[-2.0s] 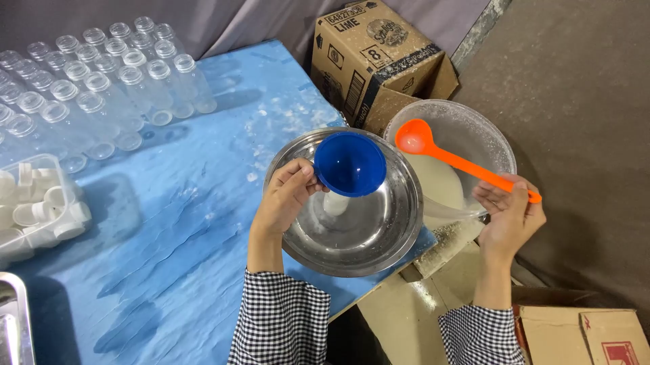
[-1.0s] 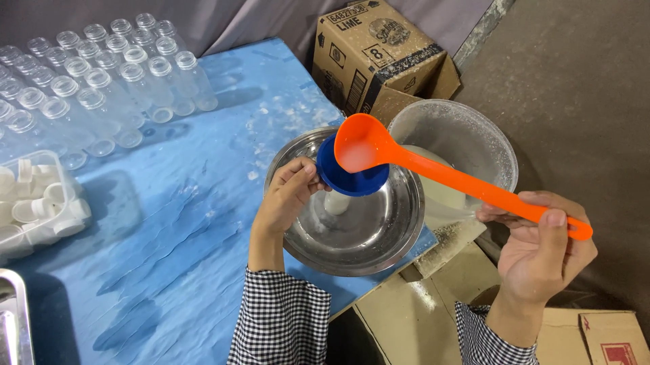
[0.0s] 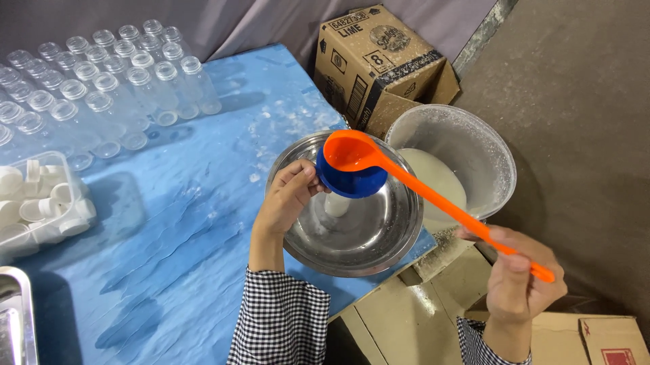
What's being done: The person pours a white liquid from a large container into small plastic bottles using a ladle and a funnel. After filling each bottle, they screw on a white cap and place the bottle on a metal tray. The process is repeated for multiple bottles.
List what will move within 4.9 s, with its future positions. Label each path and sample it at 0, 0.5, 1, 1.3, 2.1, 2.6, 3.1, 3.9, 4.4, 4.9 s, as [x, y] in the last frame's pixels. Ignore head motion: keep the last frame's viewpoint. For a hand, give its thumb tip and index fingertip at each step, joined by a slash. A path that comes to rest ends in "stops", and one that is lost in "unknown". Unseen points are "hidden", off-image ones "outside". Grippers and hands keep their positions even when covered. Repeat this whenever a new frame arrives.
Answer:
orange plastic ladle: [416, 186] [452, 150] [435, 183] [436, 164] [466, 145] [422, 186] [416, 187] [445, 162] [427, 178] [448, 164]
right hand: [519, 257]/[496, 237] [490, 169]/[483, 167] [424, 180]/[418, 180] [486, 174]/[470, 168] [560, 183]/[536, 173] [533, 218]/[501, 204] [515, 255]/[496, 233] [475, 178]/[468, 174] [450, 176]/[440, 175] [512, 186]/[496, 180]

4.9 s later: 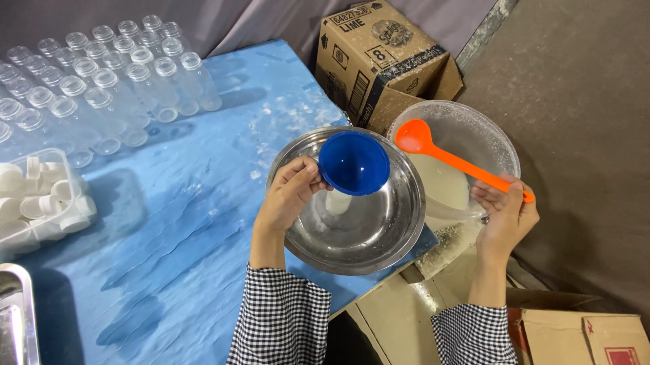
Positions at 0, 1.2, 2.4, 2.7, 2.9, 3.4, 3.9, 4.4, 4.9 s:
orange plastic ladle: [452, 160] [427, 175] [427, 175] [427, 181] [433, 169] [448, 171] [484, 146] [441, 176] [419, 185]
right hand: [517, 183]/[500, 177] [532, 243]/[510, 248] [439, 178]/[436, 175] [430, 178]/[424, 175] [475, 171]/[460, 168] [492, 180]/[480, 180] [581, 188]/[555, 179] [566, 219]/[533, 213] [515, 245]/[496, 229]

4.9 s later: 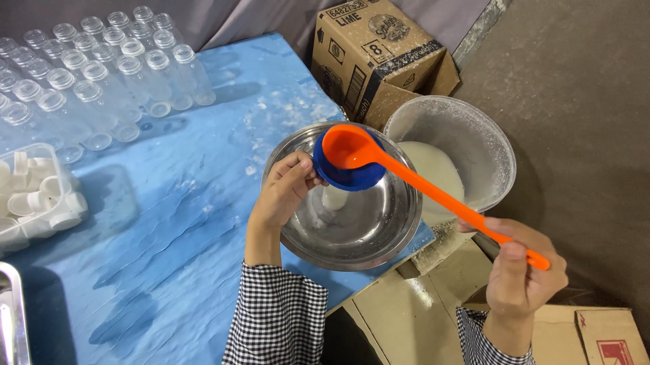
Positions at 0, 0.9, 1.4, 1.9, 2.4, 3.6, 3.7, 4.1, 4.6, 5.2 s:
orange plastic ladle: [416, 181] [445, 161] [428, 175] [445, 159] [466, 148] [423, 181] [440, 167] [445, 152] [428, 180] [444, 163]
right hand: [511, 242]/[493, 225] [477, 169]/[470, 168] [446, 172]/[436, 171] [493, 175]/[478, 170] [549, 181]/[525, 173] [530, 262]/[507, 246] [559, 255]/[530, 237] [477, 166]/[470, 164] [439, 177]/[433, 176] [498, 181]/[483, 176]

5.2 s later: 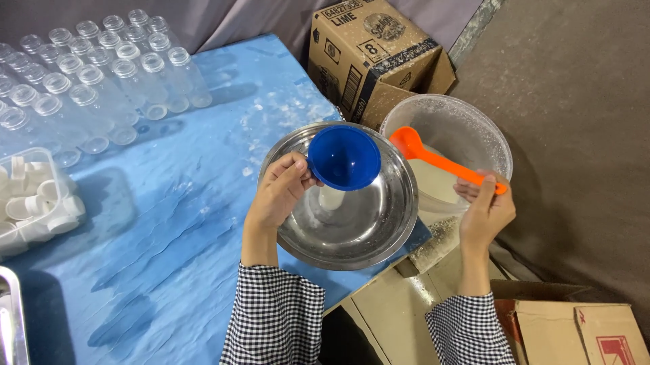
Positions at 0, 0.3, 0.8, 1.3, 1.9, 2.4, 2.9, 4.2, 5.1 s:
orange plastic ladle: [439, 161] [445, 159] [471, 145] [425, 169] [409, 185] [470, 127] [429, 179] [425, 173] [403, 181]
right hand: [492, 178]/[478, 173] [504, 178]/[489, 173] [598, 191]/[560, 181] [535, 225]/[498, 244] [503, 274]/[486, 247] [523, 203]/[514, 181] [421, 176]/[418, 175] [540, 223]/[515, 218] [498, 258]/[481, 240]

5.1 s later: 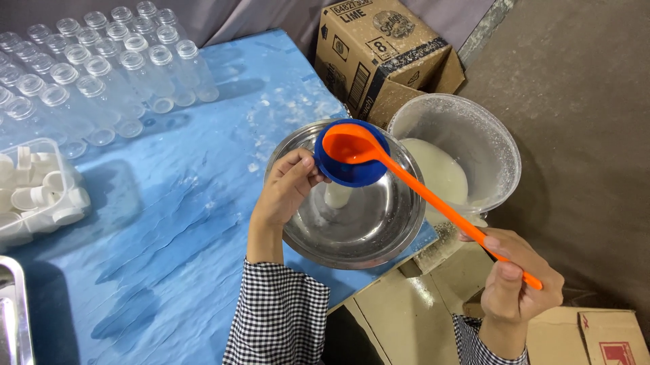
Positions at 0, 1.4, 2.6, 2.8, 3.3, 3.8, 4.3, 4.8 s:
orange plastic ladle: [411, 181] [371, 167] [352, 185] stops
blue plastic funnel: [351, 165] [302, 164] [310, 170] [316, 187] [318, 203] [294, 213] stops
small plastic bottle: [337, 195] [337, 195] [359, 195] [364, 194] [362, 209] [330, 249] [96, 340] [15, 358]
left hand: [310, 158]/[315, 170] [300, 164]/[296, 176] [310, 186]/[309, 179] [312, 188]/[311, 180] [325, 199]/[324, 176] [346, 269]/[330, 198] [209, 302]/[186, 264] [125, 318]/[98, 292]
right hand: [507, 262]/[490, 242] [421, 165]/[435, 154] [344, 190]/[355, 173] [349, 185]/[362, 174] [348, 199]/[356, 187] [315, 235]/[325, 216] [114, 326]/[122, 288] [36, 347]/[42, 317]

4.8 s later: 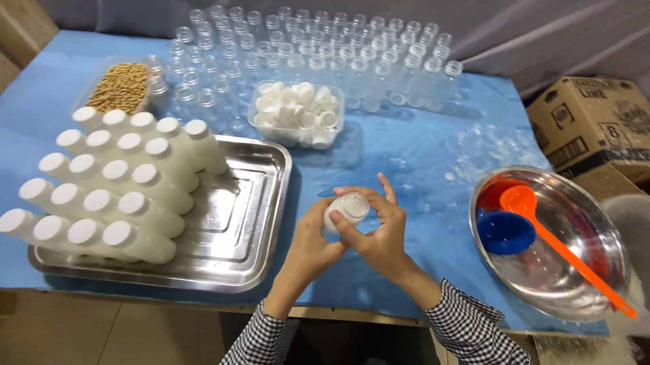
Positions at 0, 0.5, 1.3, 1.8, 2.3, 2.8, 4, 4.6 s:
small plastic bottle: [345, 213] [326, 217] [328, 226] [329, 225] [328, 224] [329, 224] [325, 227] [324, 230]
white bottle cap: hidden hidden hidden [317, 110] [343, 98] [336, 186] [322, 211] [328, 215]
left hand: [358, 231]/[347, 203] [345, 229]/[328, 206] [342, 231]/[329, 211] stops
right hand: [329, 214]/[338, 198] [308, 219]/[316, 203] [309, 116]/[313, 112] [316, 118]/[310, 121] [345, 89]/[335, 91] [343, 190]/[327, 173] [335, 220]/[312, 209] [321, 227]/[330, 202]

